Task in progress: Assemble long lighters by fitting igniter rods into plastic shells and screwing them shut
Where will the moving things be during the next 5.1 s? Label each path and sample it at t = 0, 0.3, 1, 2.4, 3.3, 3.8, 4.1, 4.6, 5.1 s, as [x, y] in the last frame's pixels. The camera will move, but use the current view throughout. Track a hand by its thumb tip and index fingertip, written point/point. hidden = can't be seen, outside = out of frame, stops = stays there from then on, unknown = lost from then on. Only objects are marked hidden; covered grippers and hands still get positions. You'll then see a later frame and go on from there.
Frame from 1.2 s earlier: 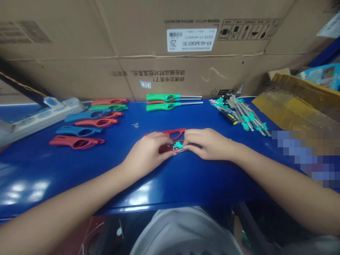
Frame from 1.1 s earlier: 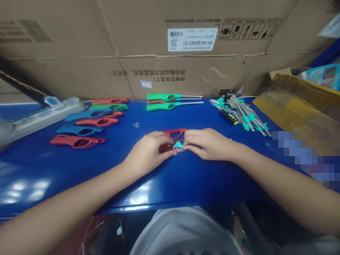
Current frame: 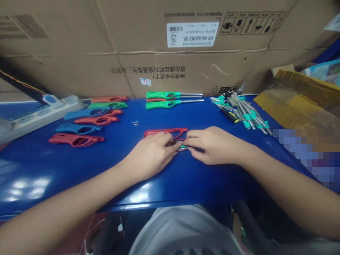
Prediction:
right hand: [191, 150]/[188, 149] [189, 151]/[183, 150] [193, 144]/[191, 147] [191, 148]/[190, 148] [189, 148]/[187, 150] [188, 147]/[189, 151] [189, 146]/[188, 151] [191, 145]/[188, 148] [187, 143]/[187, 148]

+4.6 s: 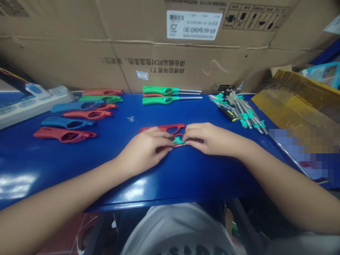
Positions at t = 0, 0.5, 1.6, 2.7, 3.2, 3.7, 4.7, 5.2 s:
red lighter shell base half: [166, 147] [170, 145] [176, 142] [169, 144] stops
metal igniter rod with teal fittings: [182, 142] [182, 141] [205, 140] [205, 140] [205, 140] [183, 143] stops
small clear gas tank: hidden hidden hidden [198, 116] [171, 131] [170, 131] [173, 137] [173, 138]
left hand: [171, 148]/[177, 147] [168, 147]/[174, 143] [169, 148]/[181, 141] [176, 145]/[179, 126] [176, 139]/[175, 132] [175, 131]/[169, 139] [173, 137]/[171, 141] [174, 139]/[171, 142]
right hand: [188, 142]/[185, 146] [185, 141]/[184, 145] [238, 106]/[237, 101] [195, 113]/[201, 113] [181, 135]/[179, 131] [179, 144]/[181, 145] [178, 137]/[177, 138] [178, 138]/[178, 139]

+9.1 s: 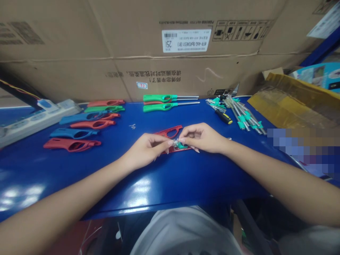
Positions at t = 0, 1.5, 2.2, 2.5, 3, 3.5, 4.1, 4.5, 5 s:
metal igniter rod with teal fittings: [185, 147] [185, 147] [185, 146] [185, 146] [184, 146] [182, 146] [181, 147] [220, 140] [184, 147]
small clear gas tank: [175, 143] [174, 142] [172, 141] [170, 148] [169, 149] stops
left hand: [176, 143]/[175, 149] [175, 142]/[175, 148] [173, 143]/[170, 141] [170, 149]/[170, 149] [167, 151]/[170, 150] stops
right hand: [178, 141]/[180, 143] [178, 140]/[180, 141] [177, 137]/[179, 139] [178, 134]/[179, 138] [180, 140]/[174, 140] [183, 158]/[171, 151] [184, 162]/[173, 150] [183, 163]/[172, 151] [190, 146]/[189, 147]

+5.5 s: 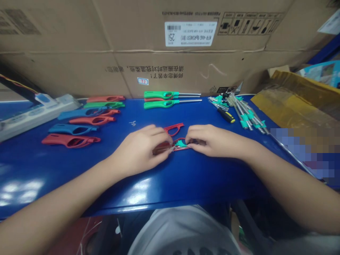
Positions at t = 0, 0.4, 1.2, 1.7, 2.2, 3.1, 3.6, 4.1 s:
red lighter shell cover half: [169, 129] [169, 129] [169, 129] [169, 129] [169, 129] [174, 130] [175, 142] [175, 146]
metal igniter rod with teal fittings: [186, 145] [187, 145] [191, 146] [191, 146] [200, 146] [200, 146] [200, 146] [190, 144]
left hand: [170, 150]/[173, 145] [173, 157]/[182, 150] [173, 151]/[182, 150] [172, 150]/[182, 149] [173, 152]/[184, 150] [165, 136]/[173, 126] [169, 149]/[175, 139] [165, 153]/[170, 145]
right hand: [192, 145]/[188, 148] [191, 146]/[189, 150] [198, 143]/[198, 143] [194, 144]/[197, 143] [192, 135]/[184, 134] [189, 128]/[190, 127] [186, 146]/[180, 137] [185, 151]/[180, 142]

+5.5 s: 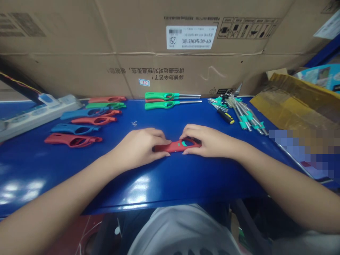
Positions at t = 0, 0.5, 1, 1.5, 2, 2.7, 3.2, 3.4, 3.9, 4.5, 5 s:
red lighter shell base half: [175, 149] [175, 144] [175, 138] [176, 137] [176, 145] [172, 139] [170, 136] [165, 132] [166, 138] [170, 143] [175, 139]
red lighter shell cover half: [175, 145] [175, 141] [175, 135] [176, 134] [176, 142] [172, 137] [170, 134] [165, 129] [166, 135] [170, 140] [175, 137]
metal igniter rod with teal fittings: [189, 143] [198, 140] [208, 136] [221, 132] [221, 132] [199, 134] [197, 131] [195, 123] [194, 130] [193, 137] [206, 132]
left hand: [166, 154]/[170, 146] [171, 146]/[170, 142] [172, 143]/[172, 135] [171, 138]/[169, 139] [175, 150]/[171, 144] [169, 145]/[165, 139] [166, 141]/[168, 137] [163, 136]/[163, 133] [173, 143]/[169, 145] [172, 147]/[174, 142] [168, 145]/[174, 134]
right hand: [184, 153]/[181, 143] [185, 146]/[179, 145] [188, 140]/[189, 139] [186, 135]/[184, 135] [183, 147]/[176, 142] [194, 138]/[188, 137] [191, 138]/[187, 129] [203, 125]/[202, 122] [191, 134]/[186, 134] [190, 139]/[190, 139] [207, 123]/[203, 124]

